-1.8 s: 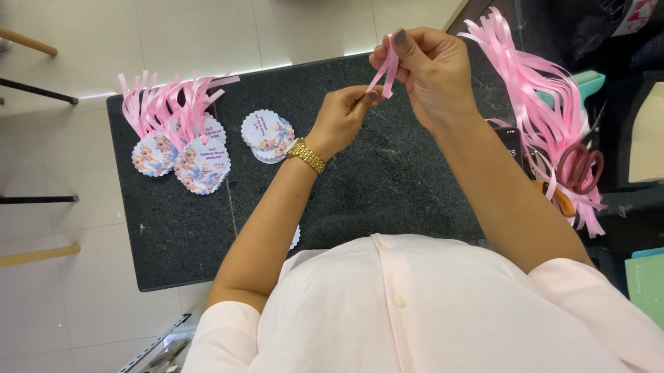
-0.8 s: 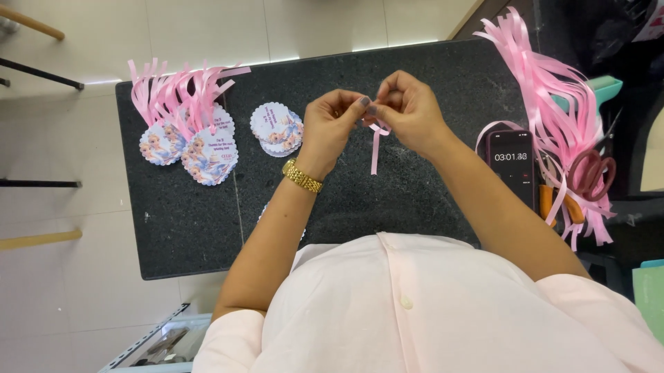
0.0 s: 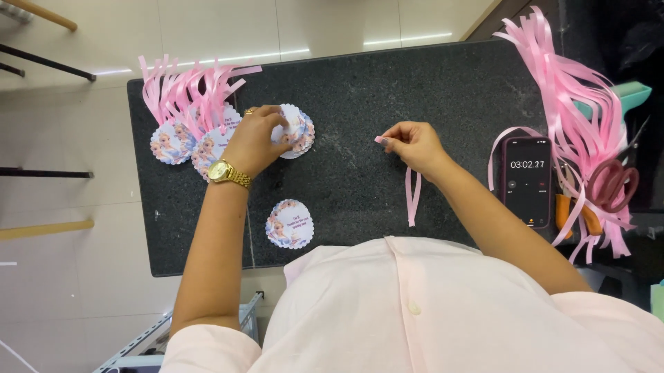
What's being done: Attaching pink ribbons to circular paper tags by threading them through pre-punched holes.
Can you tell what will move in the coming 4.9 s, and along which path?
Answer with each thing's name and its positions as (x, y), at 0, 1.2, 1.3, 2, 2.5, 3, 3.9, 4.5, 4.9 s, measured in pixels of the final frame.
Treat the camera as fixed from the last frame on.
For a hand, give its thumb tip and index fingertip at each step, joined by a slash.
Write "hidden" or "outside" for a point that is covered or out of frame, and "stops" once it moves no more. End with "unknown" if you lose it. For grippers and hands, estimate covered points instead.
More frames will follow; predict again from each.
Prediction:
pink satin ribbon: (413, 186) (403, 194) (393, 191) (404, 186) (398, 144) (412, 183) (426, 190) (390, 158) (394, 153)
scalloped round printed paper tag: (289, 125) (321, 124) (343, 129) (379, 138) (383, 139) (383, 148) (376, 155) (371, 148) (370, 144)
left hand: (288, 147)/(285, 129) (315, 126)/(307, 127) (335, 131)/(329, 131) (364, 145)/(364, 135) (372, 151)/(371, 138) (371, 155)/(373, 150) (370, 155)/(371, 162) (363, 156)/(363, 160) (373, 148)/(369, 145)
right hand: (383, 140)/(381, 136) (364, 156)/(363, 152) (361, 146)/(361, 143) (379, 139)/(376, 138) (379, 144)/(381, 146) (378, 157)/(382, 157) (375, 159)/(375, 154) (376, 163)/(372, 149) (379, 154)/(375, 141)

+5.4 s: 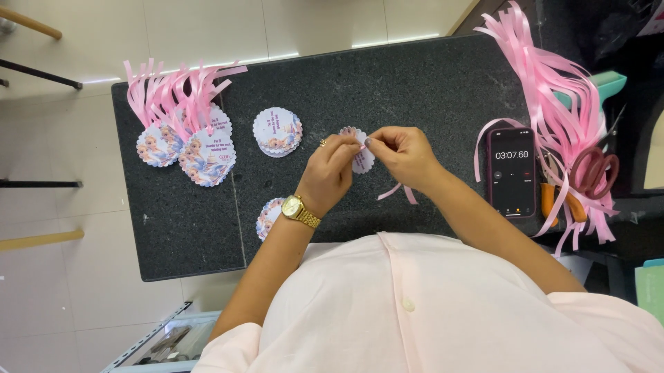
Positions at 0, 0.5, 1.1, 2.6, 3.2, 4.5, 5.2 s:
pink satin ribbon: (400, 189) (376, 150) (377, 151) (390, 145) (395, 166) (381, 140) (383, 145)
scalloped round printed paper tag: (356, 150) (353, 143) (356, 132) (361, 165) (362, 164) (358, 148) (369, 169)
left hand: (352, 148)/(360, 152) (350, 141)/(352, 142) (358, 140)/(343, 133) (372, 149)/(368, 130) (365, 150)/(374, 143) (368, 150)/(365, 134) (371, 157)/(368, 138)
right hand: (370, 142)/(363, 148) (365, 145)/(357, 141) (365, 142)/(361, 141) (375, 150)/(381, 130) (374, 147)/(384, 130) (370, 144)/(379, 133) (369, 150)/(384, 135)

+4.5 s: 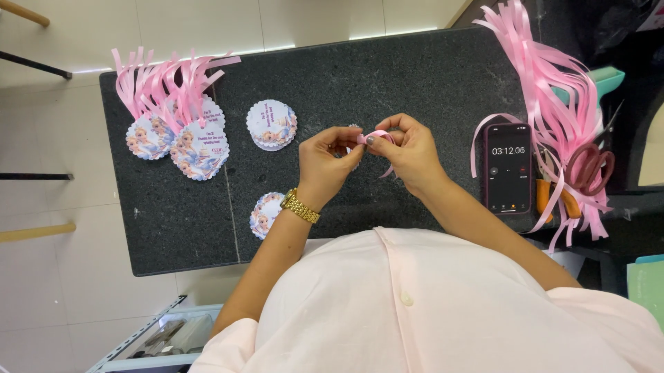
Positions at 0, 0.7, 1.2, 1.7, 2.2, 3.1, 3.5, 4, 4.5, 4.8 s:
pink satin ribbon: (378, 136) (379, 140) (372, 131) (364, 140) (365, 153) (379, 150) (399, 166) (363, 176) (368, 146) (367, 132)
scalloped round printed paper tag: (354, 143) (365, 164) (342, 153) (344, 154) (358, 153) (350, 157) (343, 135) (350, 137) (361, 139) (356, 139)
left hand: (364, 146)/(362, 130) (367, 153)/(364, 133) (352, 152)/(355, 137) (359, 150)/(356, 143) (361, 144)/(354, 133) (362, 158)/(356, 145) (342, 135)/(344, 138) (361, 144)/(358, 149) (358, 139)/(359, 147) (357, 136)/(356, 141)
right hand: (366, 139)/(376, 129) (365, 145)/(380, 130) (384, 140)/(387, 133) (368, 144)/(368, 152) (365, 152)/(362, 142) (393, 143)/(386, 157) (425, 176)/(426, 183) (370, 143)/(374, 143) (376, 135)/(379, 139) (376, 146)/(372, 136)

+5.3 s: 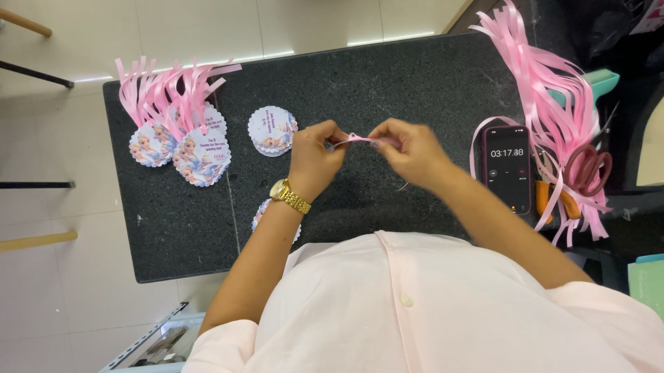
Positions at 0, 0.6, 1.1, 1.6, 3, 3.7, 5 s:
pink satin ribbon: (365, 140) (390, 111) (381, 116) (387, 144) (379, 161) (374, 141) (374, 136)
scalloped round printed paper tag: (342, 143) (356, 150) (350, 146) (350, 135) (340, 134) (347, 139) (342, 152)
left hand: (348, 143)/(348, 143) (364, 144)/(359, 133) (366, 143)/(357, 129) (360, 140)/(361, 149) (347, 133)/(354, 133) (352, 137)/(355, 138) (357, 146)/(351, 134)
right hand: (377, 145)/(371, 141) (395, 102)/(395, 105) (389, 110)/(378, 100) (375, 128)/(366, 129) (370, 145)/(367, 130) (368, 145)/(360, 140) (370, 138)/(371, 141)

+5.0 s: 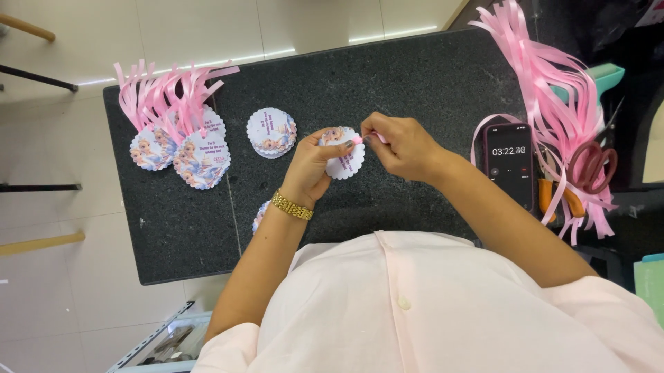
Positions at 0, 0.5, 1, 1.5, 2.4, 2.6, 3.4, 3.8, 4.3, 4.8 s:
pink satin ribbon: (371, 137) (379, 136) (367, 142) (368, 146) (355, 102) (229, 78) (194, 105) (194, 105) (194, 105) hidden
scalloped round printed paper tag: (340, 152) (342, 157) (344, 160) (348, 169) (316, 178) (217, 150) (197, 157) stops
pink satin ribbon: hidden hidden hidden hidden hidden hidden hidden (540, 41) (370, 119) (398, 37)
left hand: (355, 146)/(349, 133) (356, 151)/(355, 131) (360, 154)/(358, 135) (365, 164)/(363, 142) (313, 179)/(328, 143) (228, 145)/(206, 104) (280, 128)/(275, 121) (351, 129)/(351, 104) (334, 109)/(353, 95) (368, 91)/(388, 89)
right hand: (368, 138)/(370, 141) (367, 132)/(364, 133) (369, 136)/(369, 139) (374, 134)/(369, 139) (390, 68)/(389, 70) (408, 87)/(406, 86) (536, 81)/(534, 82) (554, 67)/(536, 66) (408, 131)/(396, 138) (409, 6)/(395, 15)

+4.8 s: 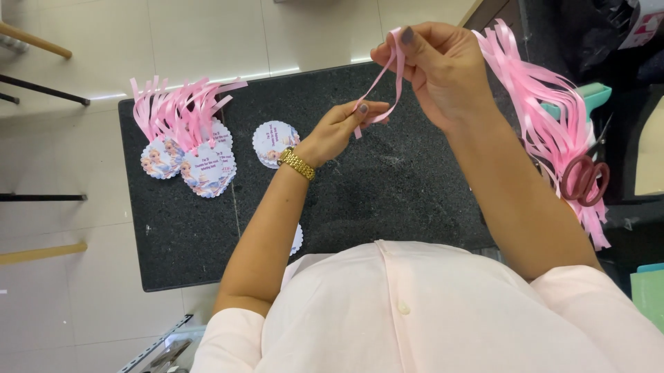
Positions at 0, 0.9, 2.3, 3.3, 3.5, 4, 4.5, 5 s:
pink satin ribbon: (394, 60) (367, 188) (394, 201) (384, 199) (387, 199) (348, 166) (371, 167) (355, 172)
scalloped round printed paper tag: (276, 143) (276, 143) (274, 141) (352, 162) (353, 169) (354, 169) stops
left hand: (368, 108)/(387, 106) (351, 166)/(348, 153) (282, 158)/(255, 133) (336, 173)/(347, 162) (343, 167)/(347, 164) (340, 172)/(346, 167) (351, 172)/(349, 157) (350, 172)/(351, 161)
right hand: (403, 34)/(390, 41) (349, 171)/(351, 158) (363, 168)/(361, 165) (354, 163)/(353, 163) (357, 164)/(354, 164) (352, 165)/(350, 165) (355, 165)/(356, 166) (358, 166)/(355, 168)

